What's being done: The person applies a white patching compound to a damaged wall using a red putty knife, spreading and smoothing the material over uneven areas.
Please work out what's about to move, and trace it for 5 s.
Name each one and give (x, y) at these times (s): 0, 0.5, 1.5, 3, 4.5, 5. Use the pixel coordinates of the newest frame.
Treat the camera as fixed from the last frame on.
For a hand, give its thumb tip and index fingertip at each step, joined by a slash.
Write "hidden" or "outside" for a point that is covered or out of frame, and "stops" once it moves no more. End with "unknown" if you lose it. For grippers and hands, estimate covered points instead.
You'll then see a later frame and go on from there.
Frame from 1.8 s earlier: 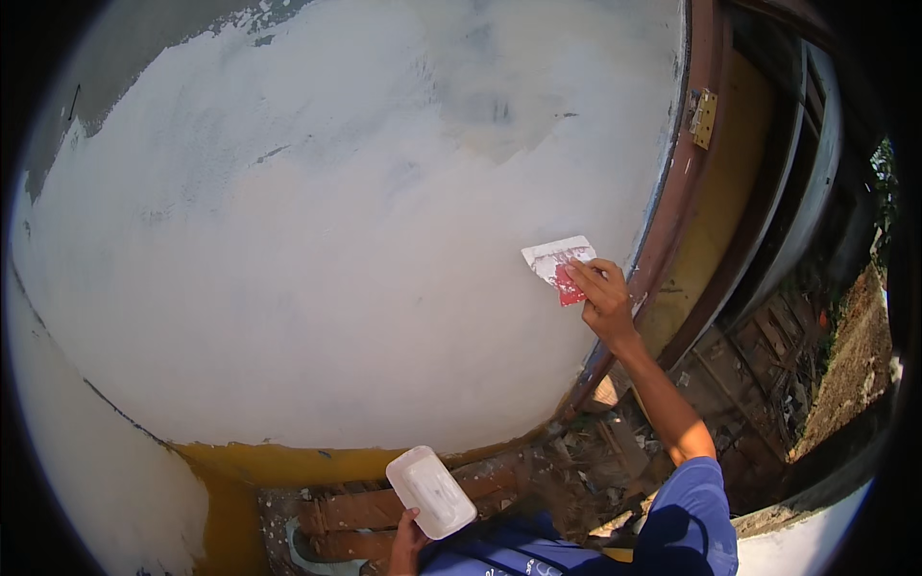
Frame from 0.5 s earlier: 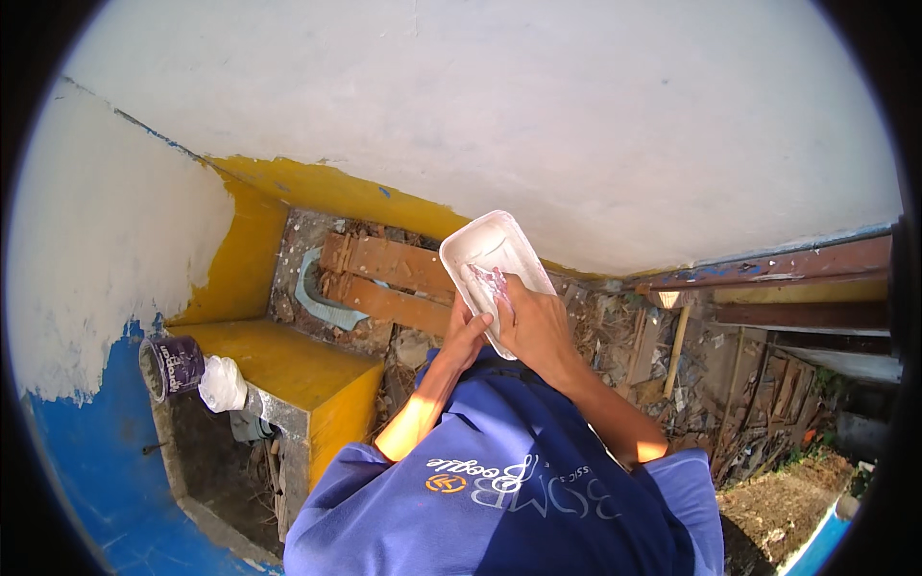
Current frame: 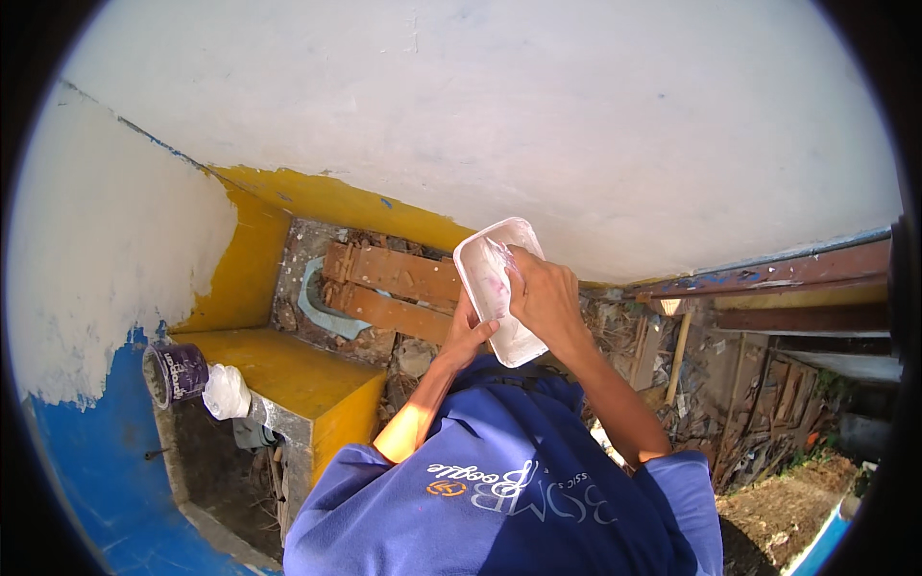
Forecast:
red putty knife: (503, 264) (512, 288) (527, 282) (532, 282) hidden hidden
white rectangular putty tray: (504, 291) (488, 287) (504, 296) (518, 305) hidden hidden
left hand: (498, 324)/(482, 271) (477, 320)/(486, 282) (490, 327)/(493, 286) (502, 327)/(490, 281) unknown
right hand: (514, 268)/(512, 247) (516, 306)/(517, 289) (536, 292)/(545, 287) (542, 277)/(542, 267) unknown

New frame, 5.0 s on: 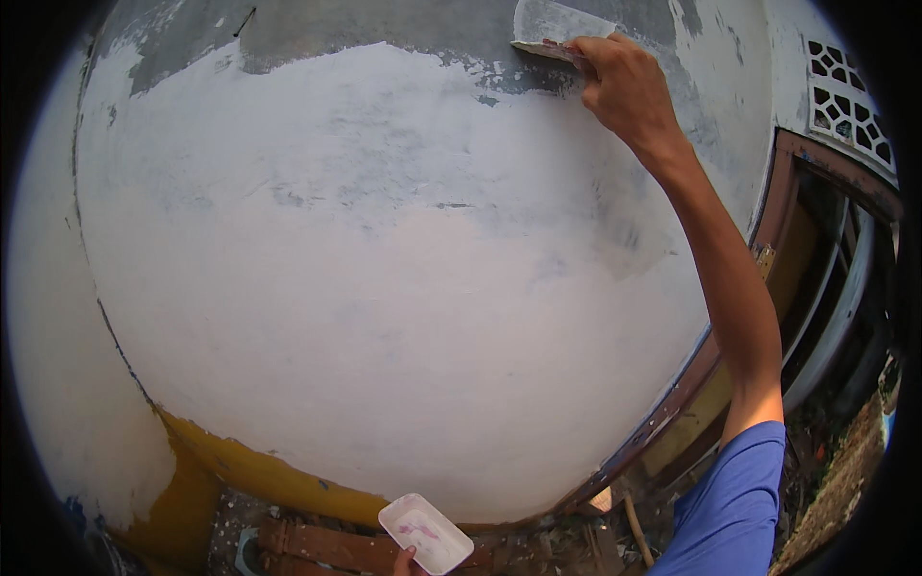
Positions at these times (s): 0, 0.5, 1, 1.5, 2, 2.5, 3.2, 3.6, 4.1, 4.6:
red putty knife: (555, 50) (537, 126) (553, 75) (552, 41) outside (548, 88) (549, 111) (528, 111) (525, 61) (500, 38)
right hand: (588, 64)/(573, 47) (560, 162)/(539, 136) (586, 93)/(583, 91) (567, 62)/(556, 52) (602, 7)/outside (572, 110)/(549, 92) (591, 133)/(562, 115) (546, 146)/(529, 131) (565, 88)/(543, 73) (528, 65)/(507, 45)

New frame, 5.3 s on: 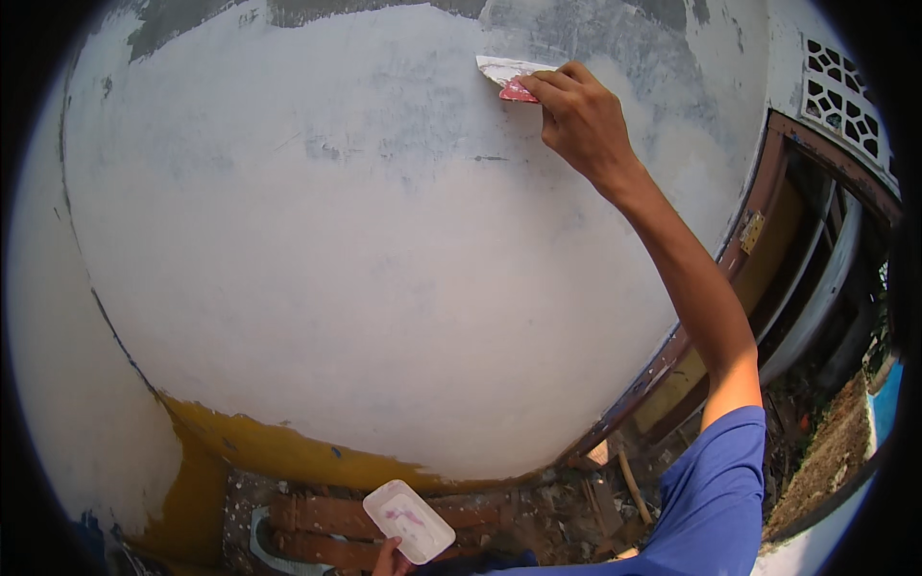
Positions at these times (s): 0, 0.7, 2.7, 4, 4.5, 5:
red putty knife: (517, 76) outside (609, 32) outside (577, 12) outside
right hand: (553, 91)/(527, 76) (575, 20)/(557, 1) (639, 64)/(621, 43) (649, 17)/(636, 3) (597, 52)/(583, 32) (631, 13)/outside

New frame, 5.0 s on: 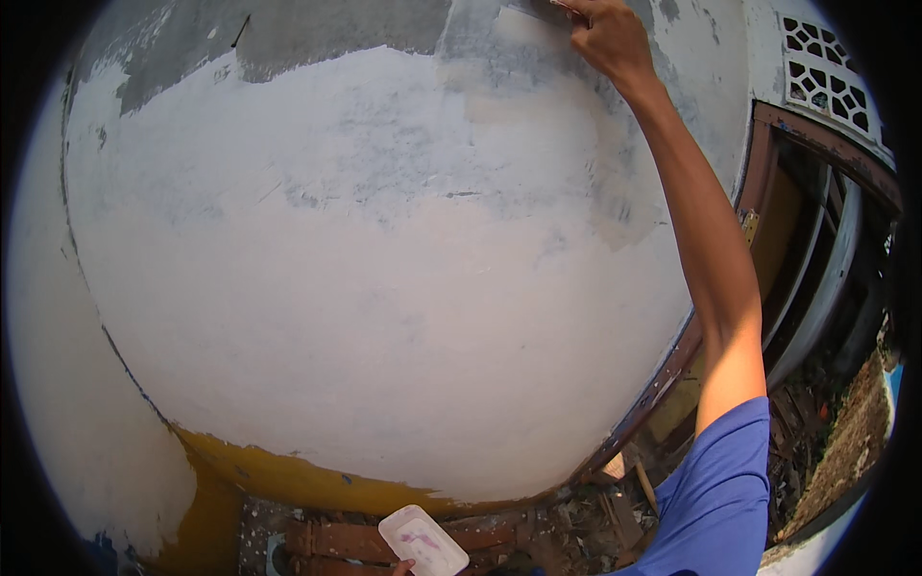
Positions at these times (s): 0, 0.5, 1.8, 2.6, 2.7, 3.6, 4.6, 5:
red putty knife: (563, 4) (614, 28) (634, 63) (609, 127) (601, 167) (662, 58) (668, 90) (683, 117)
right hand: (579, 24)/(559, 7) (634, 59)/(617, 39) (654, 90)/(639, 67) (623, 160)/(610, 137) (617, 188)/(603, 165) (675, 89)/(665, 64) (678, 126)/(667, 101) (698, 134)/(685, 118)

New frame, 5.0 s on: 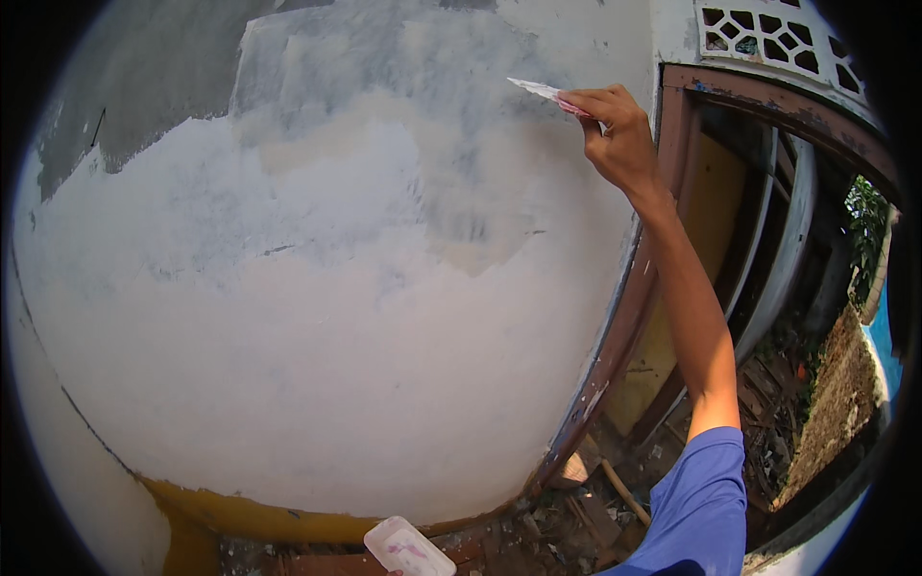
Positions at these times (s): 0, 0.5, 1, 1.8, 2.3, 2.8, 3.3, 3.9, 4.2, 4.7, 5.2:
red putty knife: (556, 96) (511, 106) (454, 2) (382, 184) (408, 157) (569, 98) (567, 70) (570, 131) (589, 144) (583, 183) (578, 190)
right hand: (580, 113)/(557, 97) (544, 123)/(518, 105) (468, 12)/(443, 2) (411, 200)/(386, 181) (446, 179)/(416, 161) (585, 134)/(567, 104) (595, 101)/(576, 80) (580, 167)/(569, 141) (609, 168)/(594, 141) (604, 205)/(586, 182) (607, 207)/(591, 181)

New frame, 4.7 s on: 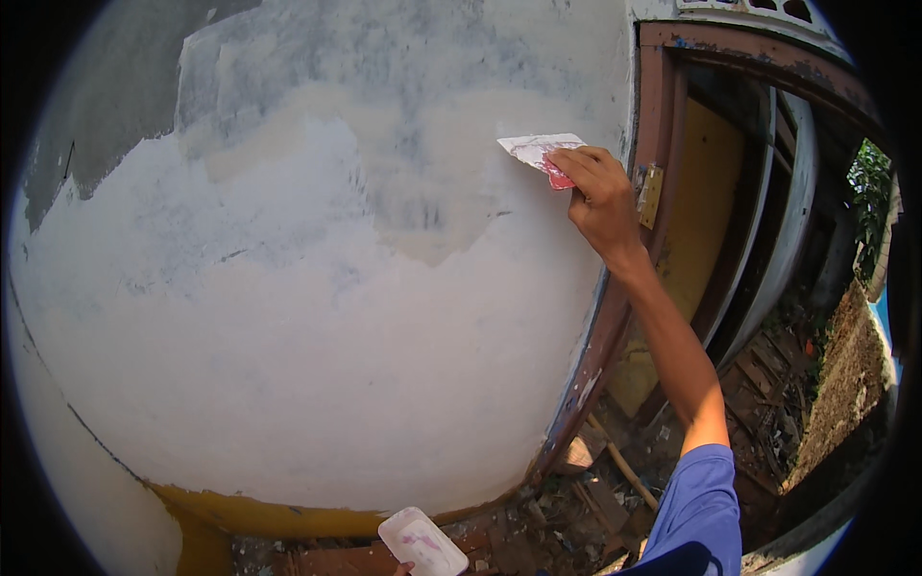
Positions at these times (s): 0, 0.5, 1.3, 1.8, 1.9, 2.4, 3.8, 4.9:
red putty knife: (547, 156) (543, 164) (590, 61) (580, 77) (559, 39) (552, 146) (406, 518) (384, 537)
right hand: (575, 178)/(550, 155) (578, 181)/(555, 152) (619, 95)/(595, 65) (609, 107)/(585, 76) (593, 73)/(568, 43) (580, 169)/(556, 139) (408, 523)/(413, 515) (392, 548)/(402, 548)

